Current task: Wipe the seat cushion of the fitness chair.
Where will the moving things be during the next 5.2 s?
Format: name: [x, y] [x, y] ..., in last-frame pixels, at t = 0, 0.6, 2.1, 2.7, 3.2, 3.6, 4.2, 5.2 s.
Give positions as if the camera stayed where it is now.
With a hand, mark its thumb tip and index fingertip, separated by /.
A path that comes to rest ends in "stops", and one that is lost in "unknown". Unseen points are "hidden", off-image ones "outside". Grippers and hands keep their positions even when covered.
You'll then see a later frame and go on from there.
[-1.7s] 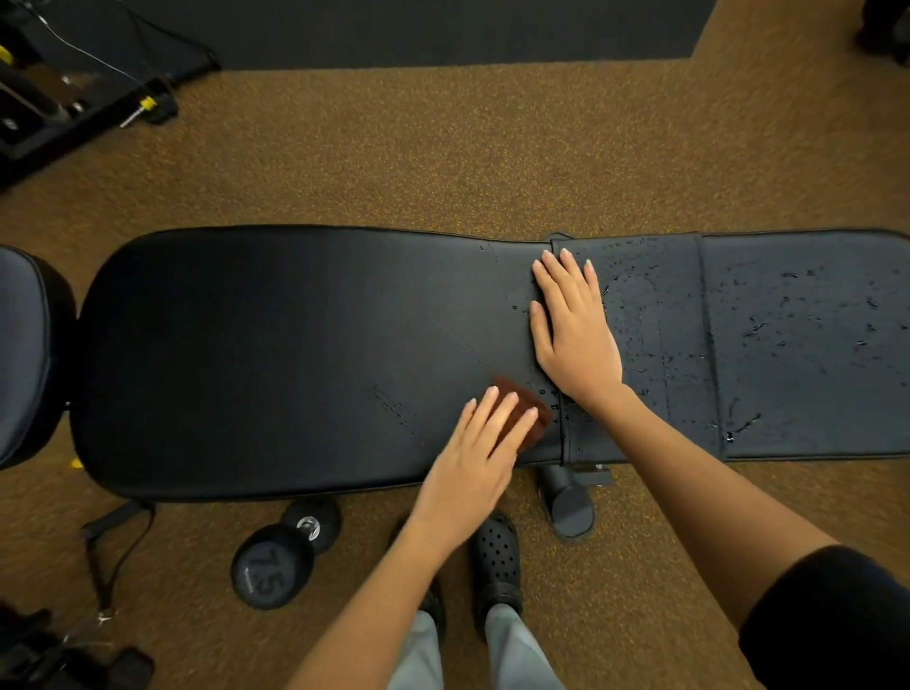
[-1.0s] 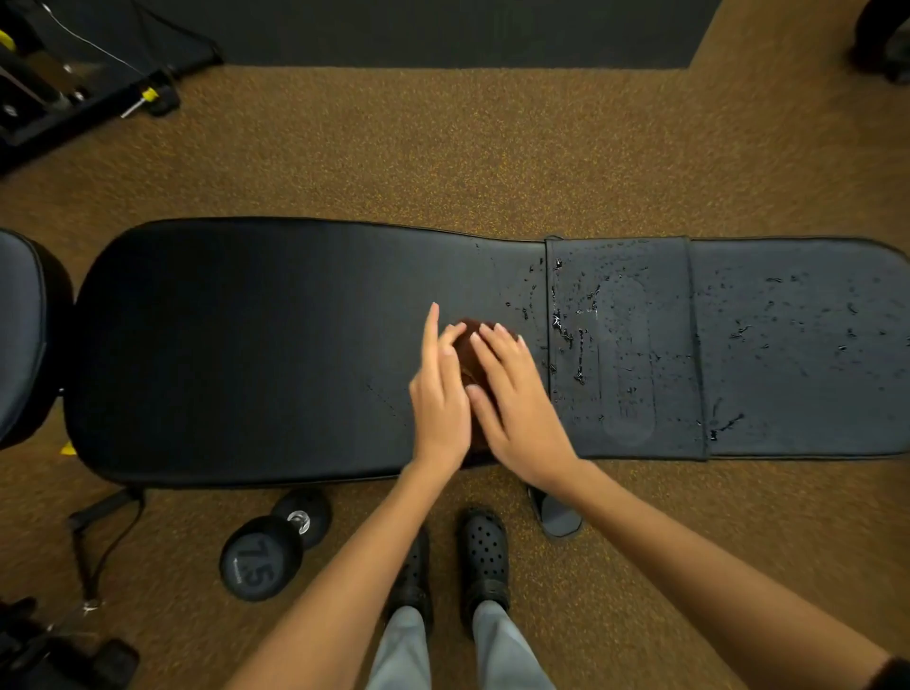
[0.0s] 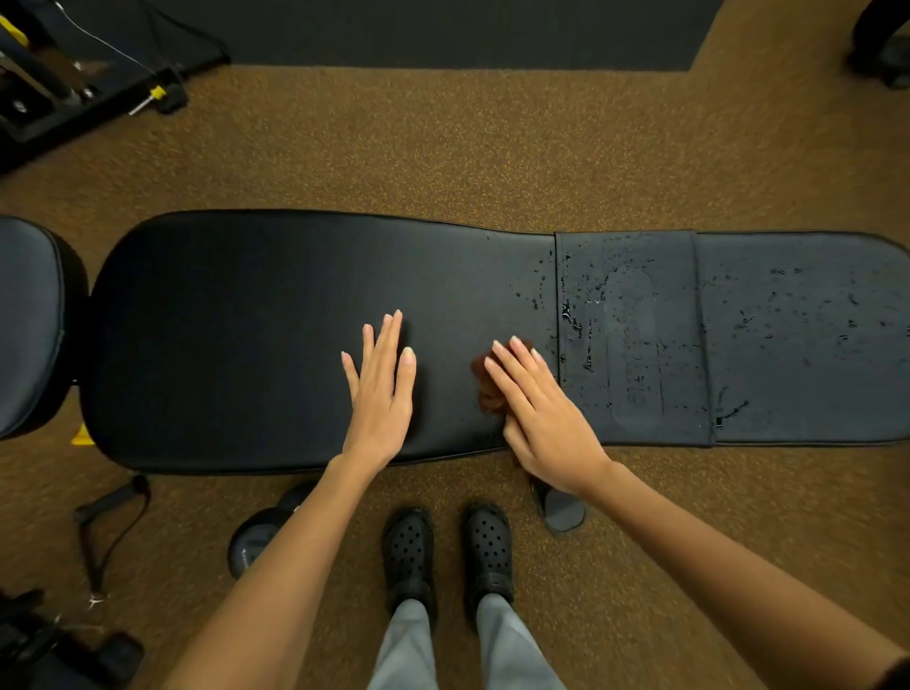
brown cleaning cloth: [502, 380] [505, 400] [478, 405] [511, 393] [506, 411] [502, 415] [502, 368] [526, 277]
left hand: [406, 352]/[397, 314] [418, 354]/[407, 314] [439, 340]/[447, 292] [479, 347]/[474, 316] [472, 359]/[473, 355] [490, 382]/[478, 378] [440, 407]/[456, 398] [460, 332]/[445, 289]
right hand: [508, 411]/[492, 355] [510, 433]/[492, 376] [488, 437]/[456, 417] [535, 351]/[527, 334] [478, 454]/[475, 423] [507, 423]/[516, 380] [499, 421]/[507, 398] [490, 283]/[515, 236]

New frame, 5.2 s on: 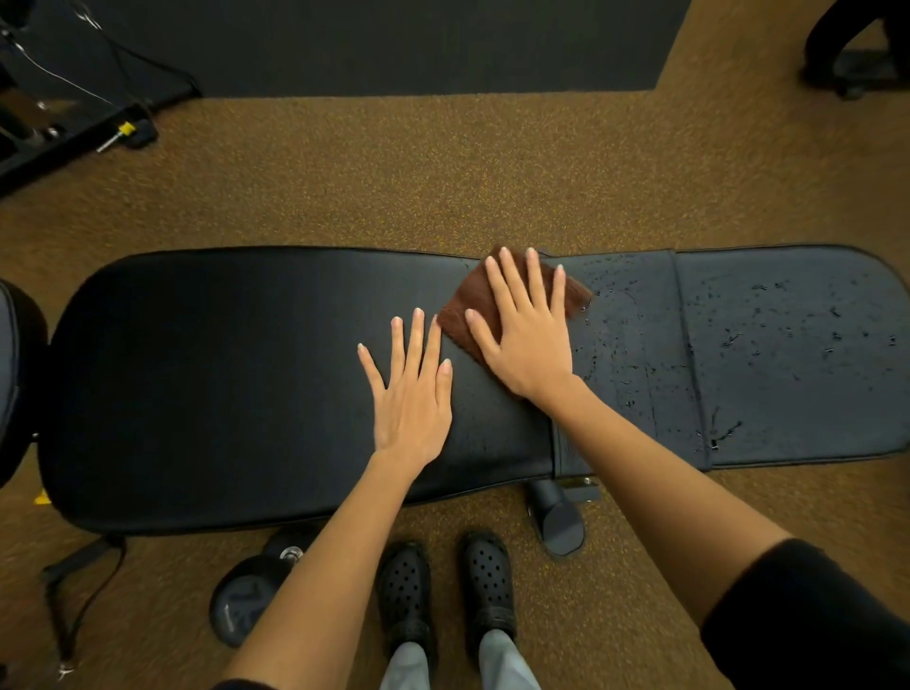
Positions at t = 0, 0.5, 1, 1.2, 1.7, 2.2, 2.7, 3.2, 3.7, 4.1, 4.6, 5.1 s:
brown cleaning cloth: [509, 304] [502, 293] [516, 292] [498, 320] [556, 360] [491, 394] [499, 419] [497, 388] [479, 307] [503, 409] [557, 327] [564, 297]
left hand: [444, 365]/[427, 320] [436, 359]/[412, 318] [433, 357]/[413, 316] [430, 350]/[413, 314] [433, 355]/[418, 319] [451, 373]/[431, 329] [460, 389]/[440, 348] [527, 418]/[504, 358] [520, 326]/[495, 277] [535, 447]/[527, 392] [594, 348]/[580, 294] [599, 304]/[591, 259]
right hand: [473, 313]/[496, 263] [463, 285]/[492, 247] [488, 272]/[501, 252] [472, 337]/[467, 294] [535, 373]/[521, 329] [457, 427]/[450, 374] [509, 394]/[513, 360] [547, 314]/[553, 282] [614, 307]/[620, 272] [608, 315]/[619, 276] [627, 315]/[618, 274] [650, 315]/[652, 278]

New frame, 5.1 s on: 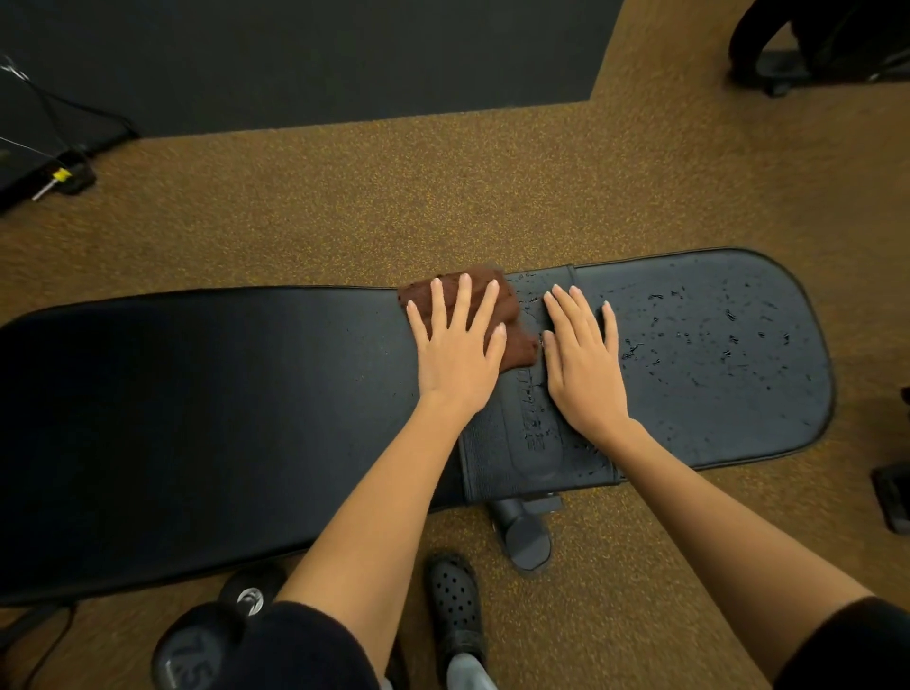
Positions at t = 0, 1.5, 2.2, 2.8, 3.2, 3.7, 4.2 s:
brown cleaning cloth: [466, 322] [524, 307] [544, 329] [503, 352] [522, 438] [484, 363] [461, 395]
left hand: [499, 327]/[490, 282] [557, 318]/[553, 270] [576, 353]/[574, 307] [540, 371]/[529, 323] [536, 478]/[549, 427] [517, 381]/[506, 333] [492, 415]/[484, 365]
right hand: [551, 333]/[553, 296] [579, 322]/[580, 286] [615, 321]/[610, 286] [617, 322]/[610, 287] [615, 323]/[610, 287] [613, 326]/[612, 286] [602, 356]/[608, 317]

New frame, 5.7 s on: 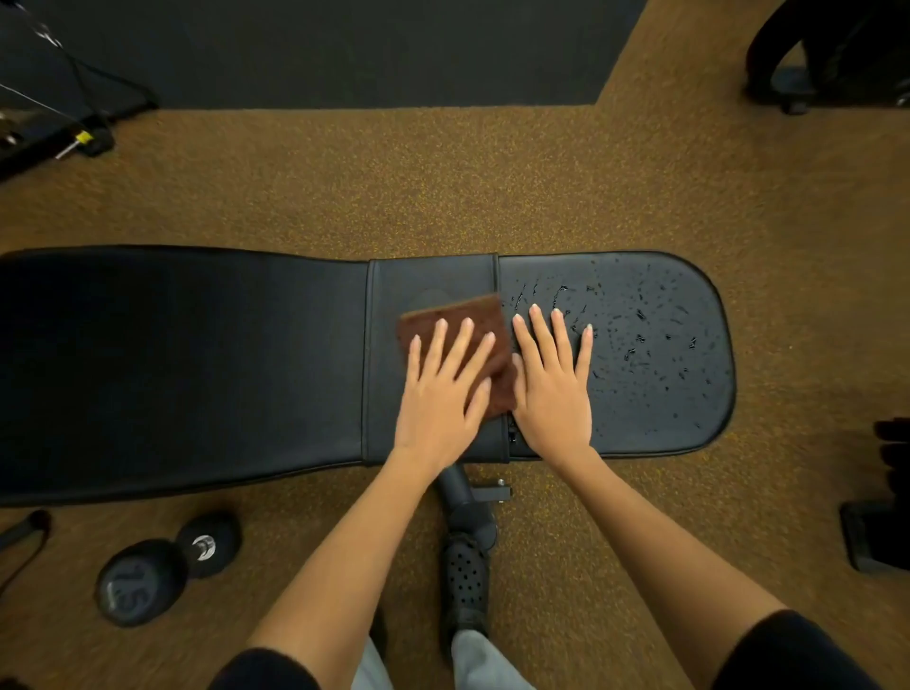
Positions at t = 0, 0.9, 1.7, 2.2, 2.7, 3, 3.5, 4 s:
brown cleaning cloth: [458, 359] [517, 373] [569, 330] [558, 338] [552, 325] [582, 304] [576, 311] [546, 352]
left hand: [483, 383]/[484, 337] [552, 394]/[549, 346] [469, 351]/[456, 306] [474, 351]/[460, 307] stops
right hand: [520, 361]/[523, 320] [567, 353]/[561, 318] [535, 333]/[555, 292] [521, 356]/[533, 309] [515, 344]/[526, 296] [546, 305]/[571, 265] [549, 320]/[562, 275] [530, 379]/[514, 338]

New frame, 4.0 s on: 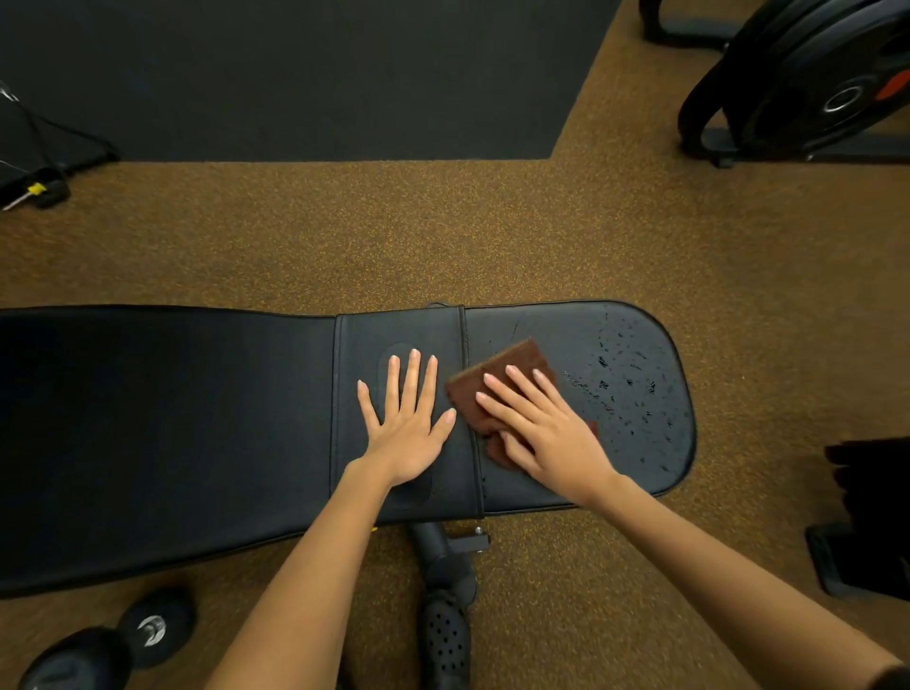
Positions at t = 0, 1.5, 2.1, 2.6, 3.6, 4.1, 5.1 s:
brown cleaning cloth: [515, 403] [502, 410] [490, 391] [515, 452] [560, 456] [559, 395] [524, 375]
left hand: [450, 406]/[430, 356] [443, 396]/[438, 354] [523, 399]/[518, 357] [538, 474]/[541, 427] [584, 488]/[596, 442] [586, 405]/[580, 366] [553, 383]/[542, 344]
right hand: [500, 430]/[482, 389] [471, 427]/[475, 379] [587, 371]/[588, 339] [601, 372]/[601, 342] [640, 383]/[632, 351] [654, 382]/[652, 355] [643, 382]/[650, 355]

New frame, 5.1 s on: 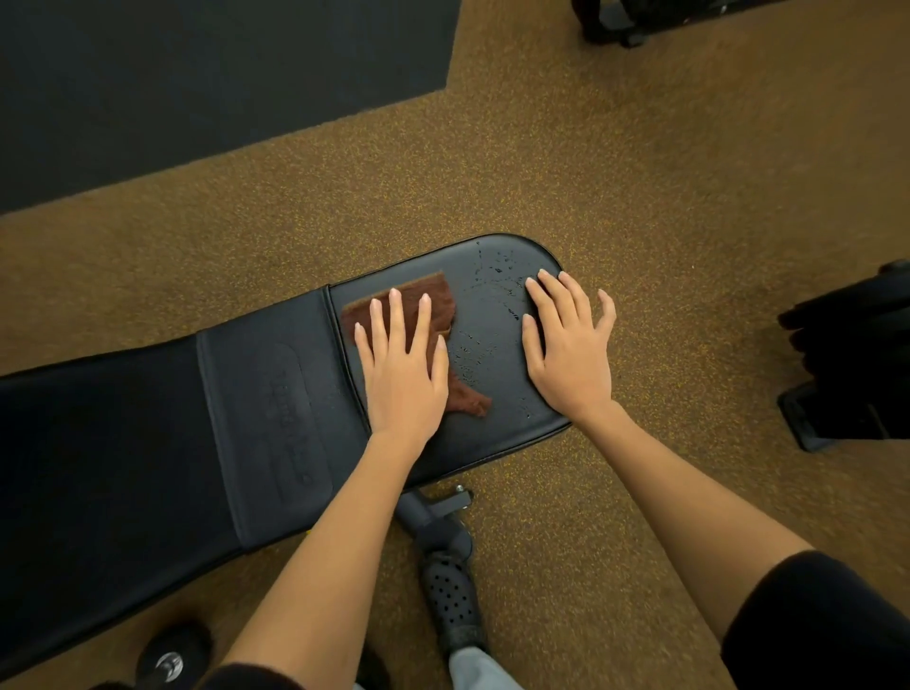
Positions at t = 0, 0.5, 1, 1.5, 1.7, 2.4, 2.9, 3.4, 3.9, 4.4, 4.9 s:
brown cleaning cloth: [408, 341] [426, 397] [413, 333] [408, 328] [453, 326] [464, 305] [478, 322] [472, 391] [516, 302] [517, 268] [509, 250]
left hand: [438, 342]/[421, 302] [436, 400]/[437, 370] [400, 280]/[391, 294] [437, 333]/[425, 291] [482, 339]/[476, 293] [497, 319]/[485, 279] [397, 295]/[392, 255] [400, 320]/[397, 284] [430, 332]/[411, 287] [433, 324]/[414, 284] [432, 323]/[413, 284]
right hand: [531, 314]/[537, 282] [530, 316]/[537, 283] [532, 314]/[537, 282] [529, 317]/[536, 284] [532, 315]/[536, 284] [538, 311]/[538, 276] [425, 352]/[430, 295] [438, 440]/[411, 400] [464, 301]/[473, 258] [476, 270]/[482, 238] [487, 259]/[496, 232]

